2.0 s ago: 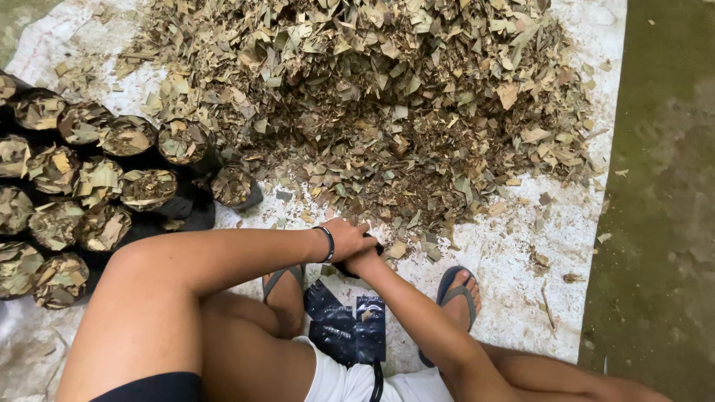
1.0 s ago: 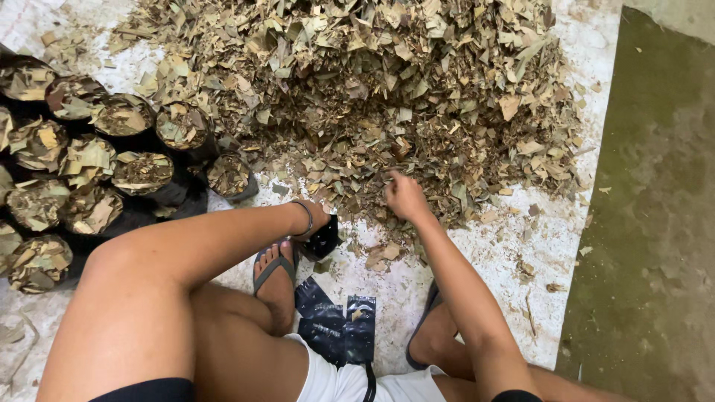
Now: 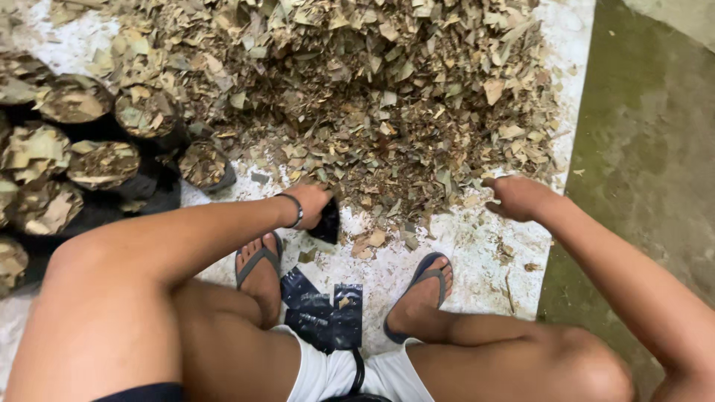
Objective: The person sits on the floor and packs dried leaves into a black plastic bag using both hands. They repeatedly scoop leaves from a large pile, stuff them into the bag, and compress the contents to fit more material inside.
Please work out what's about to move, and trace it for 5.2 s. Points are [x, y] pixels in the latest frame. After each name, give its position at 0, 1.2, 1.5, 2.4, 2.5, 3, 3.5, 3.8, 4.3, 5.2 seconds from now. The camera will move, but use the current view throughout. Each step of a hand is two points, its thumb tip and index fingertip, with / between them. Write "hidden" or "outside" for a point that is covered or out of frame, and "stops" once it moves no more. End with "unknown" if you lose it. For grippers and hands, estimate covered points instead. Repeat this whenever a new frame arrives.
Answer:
black plastic bag: [325, 221] [287, 213] [287, 218] [292, 217] [292, 216] [287, 215] [284, 218] [285, 216] [290, 210] [306, 188]
dark flip-flop with grey strap: [420, 293] [420, 293] [420, 293] [420, 293] [420, 293] [420, 293] [420, 293] [420, 293] [420, 293] [418, 243]
left hand: [314, 216]/[321, 204] [271, 215]/[287, 193] [270, 224]/[287, 199] [275, 221]/[293, 198] [275, 222]/[292, 199] [270, 220]/[287, 197] [270, 221]/[287, 200] [268, 223]/[284, 200] [274, 214]/[292, 193] [287, 196]/[306, 167]
right hand: [491, 206]/[488, 184] [342, 284]/[324, 262] [397, 199]/[392, 188] [414, 243]/[412, 240] [410, 241]/[408, 231] [409, 218]/[404, 205] [390, 224]/[386, 205] [398, 180]/[394, 157] [396, 189]/[377, 175] [433, 214]/[428, 213]

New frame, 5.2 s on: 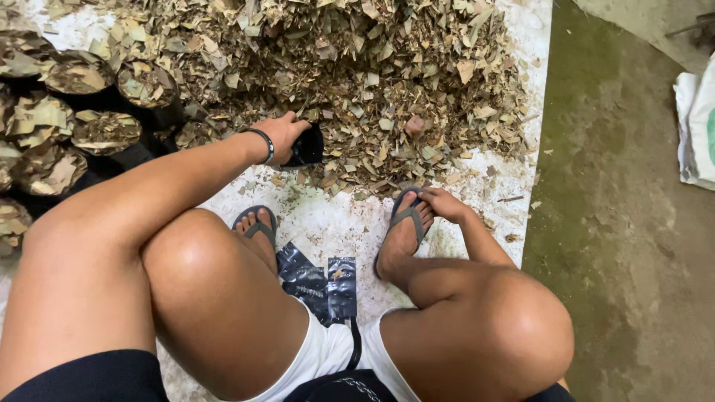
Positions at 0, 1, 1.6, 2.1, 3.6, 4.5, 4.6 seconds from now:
black plastic bag: [305, 145] [280, 141] [271, 136] [271, 137] [285, 127] [348, 143] [362, 139]
dark flip-flop with grey strap: [404, 228] [517, 225] [499, 242] [484, 211] [415, 190] stops
left hand: [287, 150]/[307, 126] [261, 147]/[286, 122] [251, 145]/[276, 118] [251, 144]/[275, 117] [269, 134]/[287, 106] [332, 150]/[351, 125] [350, 149]/[362, 121]
right hand: [421, 195]/[417, 194] [553, 223]/[556, 225] [533, 231]/[532, 230] [517, 204]/[516, 206] [354, 179]/[327, 158] [428, 129]/[416, 119] [427, 131]/[414, 122]

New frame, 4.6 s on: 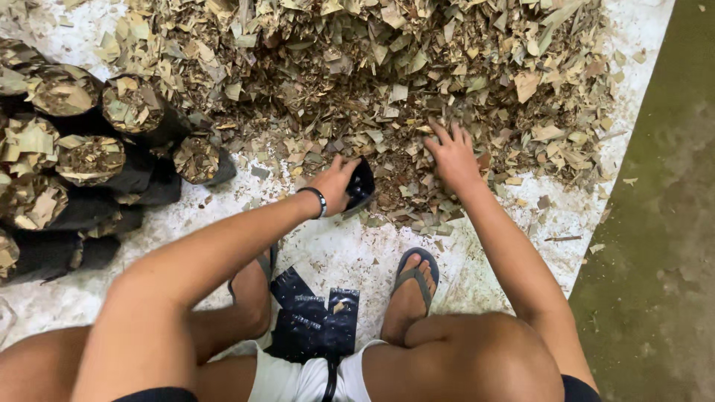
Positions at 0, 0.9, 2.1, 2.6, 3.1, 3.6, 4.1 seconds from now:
black plastic bag: [357, 185] [357, 202] [357, 187] [354, 186] [361, 188] [368, 203] [365, 202]
handful of dried leaves: hidden hidden hidden [420, 154] [420, 175] [379, 182] [371, 192]
left hand: [342, 200]/[357, 161] [335, 202]/[351, 187] [341, 197]/[349, 166] [338, 200]/[356, 175] [352, 200]/[364, 170] [362, 207]/[358, 178] [354, 202]/[363, 172]
right hand: [444, 156]/[427, 144] [373, 223]/[369, 203] [401, 193]/[381, 183] [434, 163]/[404, 130] [428, 161]/[424, 146] [389, 176]/[398, 169] [368, 198]/[383, 170]

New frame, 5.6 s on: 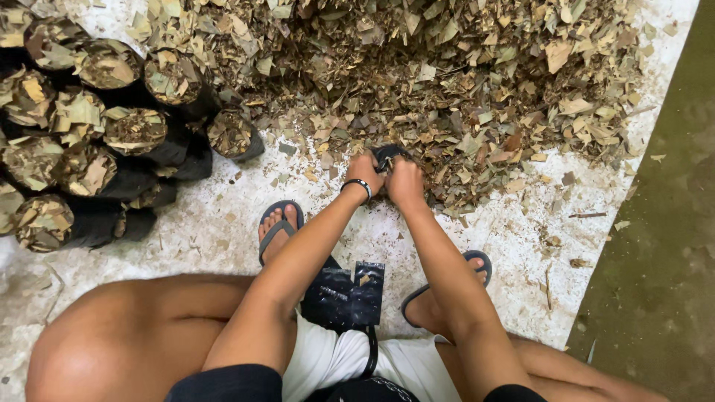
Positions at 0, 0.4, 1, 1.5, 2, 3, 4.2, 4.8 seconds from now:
black plastic bag: [387, 163] [390, 157] [387, 158] [397, 177] [391, 172] [386, 177] [407, 179] [404, 176]
left hand: [380, 178]/[372, 168] [383, 167]/[376, 165] [384, 173]/[374, 175] [395, 188]/[380, 184] [383, 178]/[372, 182] [370, 164]/[376, 157] [395, 184]/[404, 171] [403, 185]/[403, 187]
right hand: [394, 177]/[397, 167] [391, 161]/[391, 161] [392, 165]/[400, 152] [401, 186]/[396, 164] [389, 178]/[393, 176] [379, 191]/[376, 173] [420, 175]/[425, 176] [421, 171]/[423, 173]

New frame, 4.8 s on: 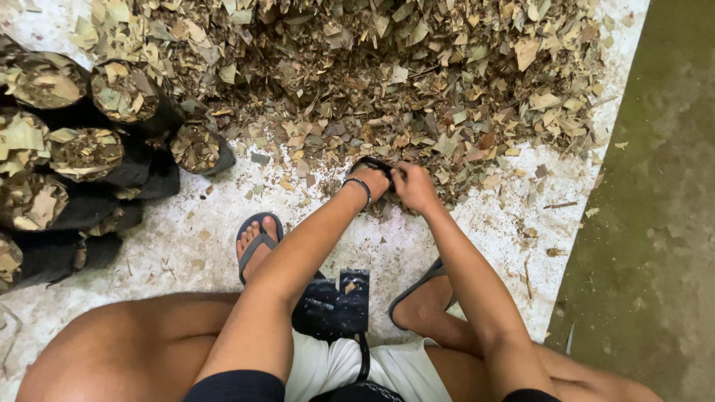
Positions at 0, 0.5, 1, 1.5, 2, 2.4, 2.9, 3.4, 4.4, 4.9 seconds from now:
black plastic bag: [378, 174] [373, 178] [358, 178] [358, 178] [355, 176] [353, 176] [358, 181] stops
handful of dried leaves: hidden hidden hidden hidden [394, 143] [384, 146] [403, 157] [360, 164] [359, 167] [358, 172]
left hand: [377, 184]/[377, 185] [361, 169]/[382, 162] [340, 189]/[360, 157] [337, 182]/[358, 155] [335, 186]/[354, 154] [340, 176]/[356, 152] [335, 187]/[363, 165] [346, 189]/[352, 156] [347, 179]/[355, 149] [345, 181]/[356, 152]
right hand: [393, 169]/[396, 171] [407, 241]/[415, 214] [437, 157]/[446, 136] [381, 186]/[408, 162] [369, 168]/[388, 152] [376, 161]/[390, 155] [403, 176]/[406, 167] [370, 158]/[374, 152] [365, 188]/[364, 170] [366, 188]/[364, 180]

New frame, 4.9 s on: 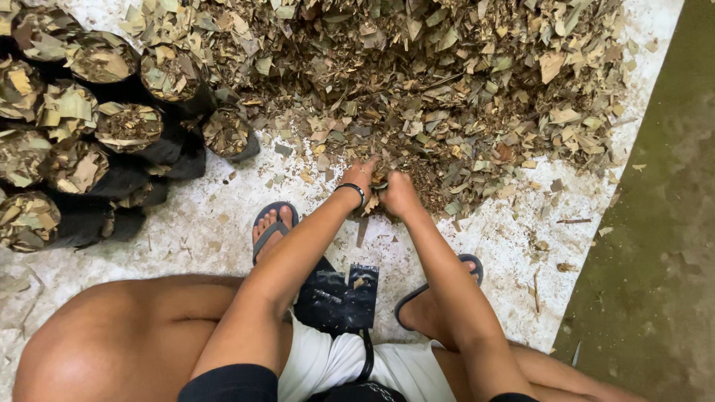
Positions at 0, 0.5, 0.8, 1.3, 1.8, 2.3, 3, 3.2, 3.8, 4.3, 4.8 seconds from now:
left hand: [366, 183]/[378, 156] [368, 176]/[379, 163] [369, 181]/[382, 161] [370, 181]/[382, 160] [370, 182]/[384, 160] [367, 189]/[385, 163] [371, 189]/[384, 163] [369, 188]/[384, 162] [371, 194]/[379, 161] [373, 205]/[382, 165] [377, 202]/[382, 162]
right hand: [386, 192]/[384, 183] [387, 184]/[388, 167] [384, 165]/[389, 162] [384, 177]/[383, 173] [381, 187]/[385, 179] [385, 196]/[381, 174] [382, 186]/[385, 169] [383, 185]/[384, 170] [383, 179]/[383, 175] [390, 178]/[389, 178] [387, 184]/[384, 177]

